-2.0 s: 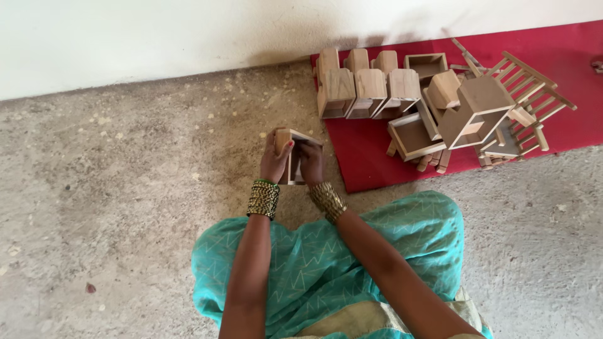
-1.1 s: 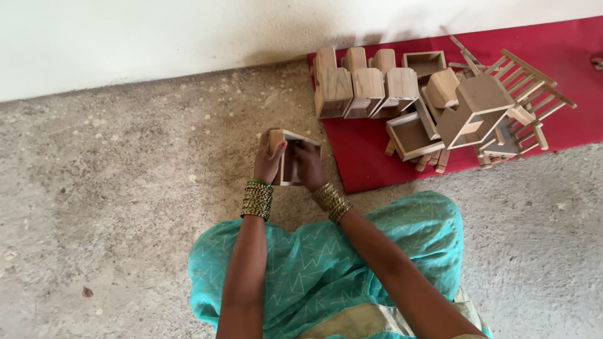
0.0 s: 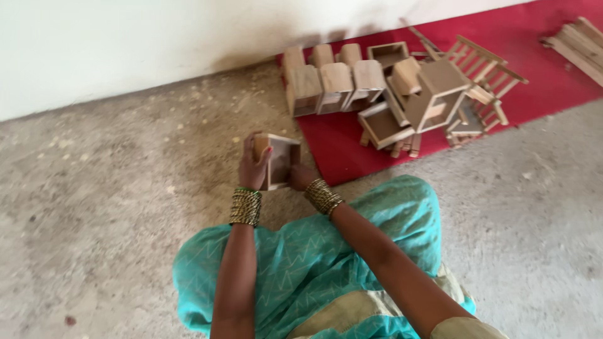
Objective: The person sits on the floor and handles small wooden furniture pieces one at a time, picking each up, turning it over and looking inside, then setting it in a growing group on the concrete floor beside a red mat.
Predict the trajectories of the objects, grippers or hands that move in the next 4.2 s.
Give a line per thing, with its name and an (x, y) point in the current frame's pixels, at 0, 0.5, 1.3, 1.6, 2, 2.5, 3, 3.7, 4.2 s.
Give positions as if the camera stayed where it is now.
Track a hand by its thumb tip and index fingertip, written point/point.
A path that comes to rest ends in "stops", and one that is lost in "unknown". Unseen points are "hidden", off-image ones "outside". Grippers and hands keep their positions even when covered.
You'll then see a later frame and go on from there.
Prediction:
shallow rectangular wooden tray: (277, 161) (270, 159) (268, 160) (274, 161) (277, 166) (296, 138) (321, 142) (331, 138) (310, 150)
left hand: (271, 145)/(257, 129) (258, 141)/(246, 129) (270, 148)/(245, 135) (279, 151)/(251, 135) (276, 165)/(252, 148) (285, 135)/(259, 125) (307, 144)/(309, 143) (325, 146)/(307, 150) (263, 127)/(276, 142)
right hand: (284, 178)/(287, 178) (264, 176)/(255, 169) (270, 167)/(272, 162) (272, 168)/(271, 163) (306, 153)/(301, 150) (351, 129)/(347, 136) (349, 134)/(347, 134) (330, 139)/(342, 150) (338, 129)/(336, 124)

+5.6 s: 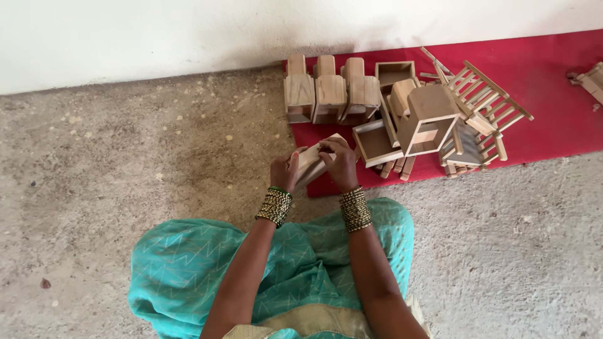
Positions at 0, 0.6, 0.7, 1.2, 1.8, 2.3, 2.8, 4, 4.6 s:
shallow rectangular wooden tray: (312, 162) (315, 162) (315, 162) (316, 161) (315, 162) (316, 161) (313, 160) (304, 164) (293, 170)
left hand: (296, 153)/(305, 149) (299, 154)/(307, 148) (302, 155)/(309, 149) (300, 156)/(307, 151) (302, 154)/(309, 149) (301, 152)/(309, 147) (296, 151)/(304, 146) (283, 152)/(290, 151) (268, 157)/(270, 161)
right hand: (320, 153)/(321, 142) (325, 149)/(325, 144) (327, 149)/(326, 147) (320, 157)/(320, 149) (335, 146)/(333, 140) (323, 151)/(323, 142) (320, 163)/(313, 149) (333, 152)/(327, 145) (296, 175)/(295, 164)

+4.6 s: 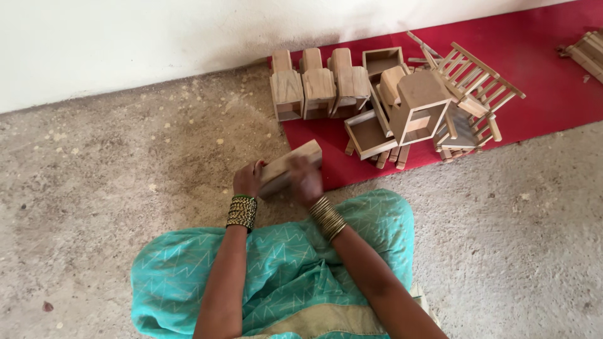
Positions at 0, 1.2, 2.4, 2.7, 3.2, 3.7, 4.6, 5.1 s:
shallow rectangular wooden tray: (287, 169) (290, 158) (271, 165) (296, 158) stops
left hand: (262, 158)/(264, 161) (283, 169)/(270, 153) (269, 174)/(254, 157) (291, 173)/(274, 161) stops
right hand: (291, 173)/(289, 162) (292, 165)/(284, 154) (299, 150)/(297, 148) (326, 144)/(324, 137) (315, 149)/(313, 144) (324, 144)/(323, 135) (296, 163)/(290, 163) (298, 168)/(292, 166)

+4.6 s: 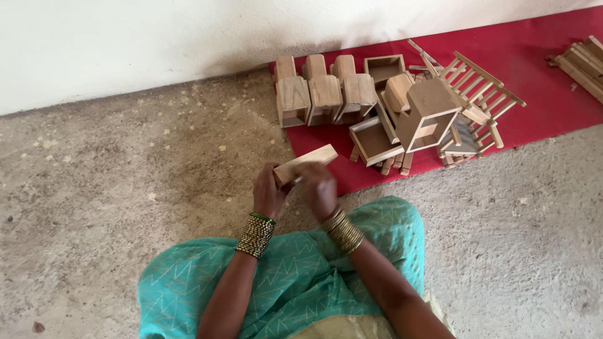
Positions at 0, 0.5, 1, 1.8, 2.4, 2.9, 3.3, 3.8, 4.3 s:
shallow rectangular wooden tray: (303, 165) (303, 165) (291, 170) (310, 164) (302, 159) (268, 158) (292, 171) (162, 152) (143, 162)
left hand: (294, 181)/(278, 166) (293, 180)/(276, 165) (276, 187)/(268, 160) (295, 183)/(284, 161) (297, 175)/(280, 162) (234, 161)/(249, 157) (268, 162)/(277, 163) (190, 140)/(171, 126) (175, 154)/(172, 146)
right hand: (303, 171)/(297, 171) (307, 176)/(298, 173) (309, 170)/(305, 164) (337, 148)/(335, 144) (335, 147)/(335, 142) (271, 203)/(271, 194) (315, 159)/(314, 156) stops

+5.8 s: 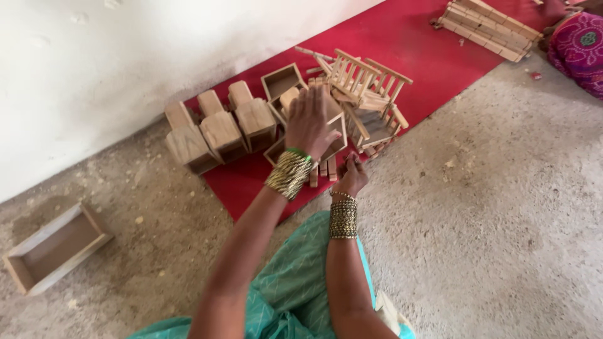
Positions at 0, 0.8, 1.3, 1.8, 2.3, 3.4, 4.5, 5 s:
large wooden toy truck cab: (316, 122) (291, 164) (189, 220) (204, 217) (204, 217) (205, 217) (195, 230) (201, 224)
left hand: (339, 133)/(317, 86) (287, 205)/(276, 169) (198, 241)/(168, 220) (225, 239)/(185, 216) (236, 247)/(193, 218) (238, 249)/(193, 216) (185, 216)/(190, 215) (207, 210)/(206, 196)
right hand: (353, 149)/(352, 147) (334, 151)/(332, 145) (239, 203)/(234, 202) (228, 226)/(227, 221) (227, 217)/(224, 214) (232, 220)/(232, 218) (239, 194)/(233, 188) (228, 218)/(218, 213)

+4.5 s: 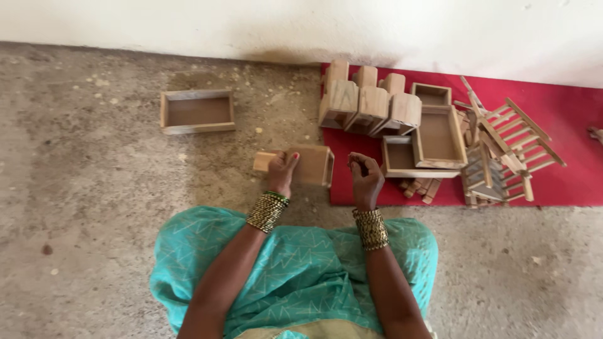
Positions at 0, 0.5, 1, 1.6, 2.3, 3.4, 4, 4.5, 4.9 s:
large wooden toy truck cab: (297, 165) (310, 163) (302, 162) (309, 160) (315, 152) (287, 156) (303, 150) (307, 154) (304, 184)
left hand: (299, 149)/(299, 151) (318, 156)/(321, 145) (317, 149)/(318, 138) (324, 140)/(320, 147) (273, 145)/(290, 148) (247, 146)/(267, 144) (263, 160)/(277, 155) (267, 159)/(283, 151) (233, 166)/(244, 161)
right hand: (354, 160)/(354, 152) (336, 172)/(332, 163) (326, 147)/(325, 141) (347, 166)/(345, 160) (333, 168)/(329, 160) (319, 164)/(316, 159) (335, 155)/(334, 149) (343, 155)/(342, 151) (331, 169)/(328, 166)

